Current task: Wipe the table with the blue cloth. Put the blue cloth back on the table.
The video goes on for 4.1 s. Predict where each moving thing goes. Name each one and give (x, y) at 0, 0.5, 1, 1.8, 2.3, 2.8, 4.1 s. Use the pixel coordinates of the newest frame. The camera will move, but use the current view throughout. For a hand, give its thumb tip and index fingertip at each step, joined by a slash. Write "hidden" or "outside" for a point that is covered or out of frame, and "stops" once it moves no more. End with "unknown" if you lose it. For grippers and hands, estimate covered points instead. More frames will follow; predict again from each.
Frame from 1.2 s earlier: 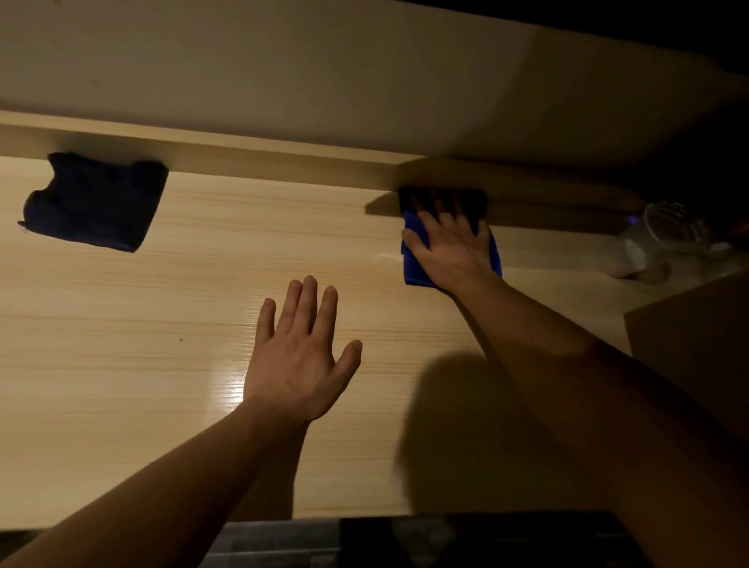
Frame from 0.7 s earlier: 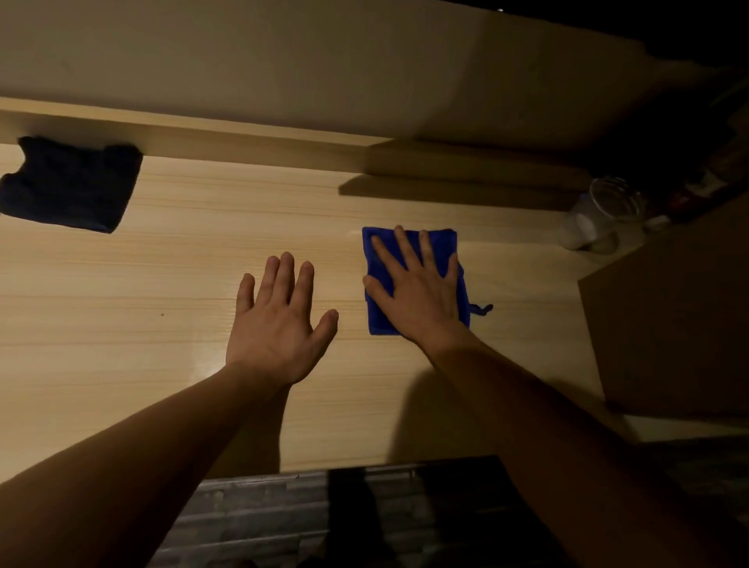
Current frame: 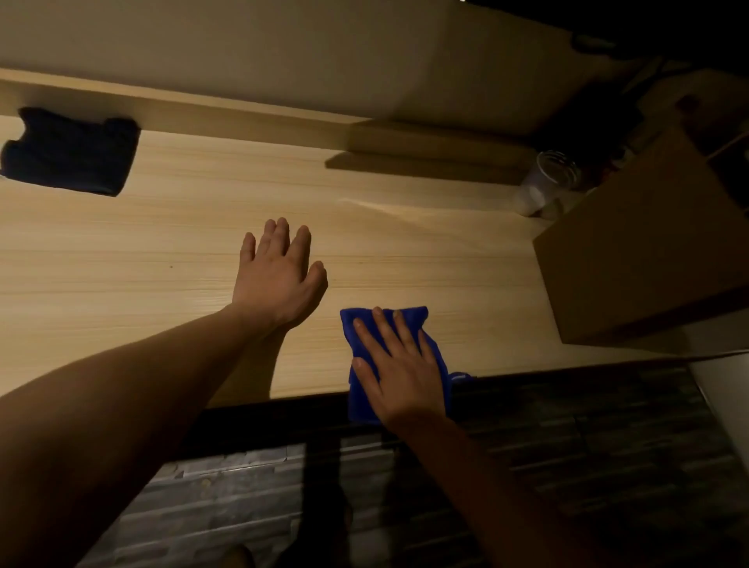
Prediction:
bright blue cloth: (394, 363) (315, 336) (203, 211) (191, 385) (95, 412) outside outside
left hand: (320, 258)/(302, 224) (106, 283)/(85, 255) (97, 285)/(77, 250) (94, 286)/(79, 252) outside/(63, 420) outside outside
right hand: (358, 355)/(362, 315) (297, 315)/(297, 289) (156, 197)/(167, 172) (138, 399)/(141, 356) (7, 465)/(52, 361) outside outside

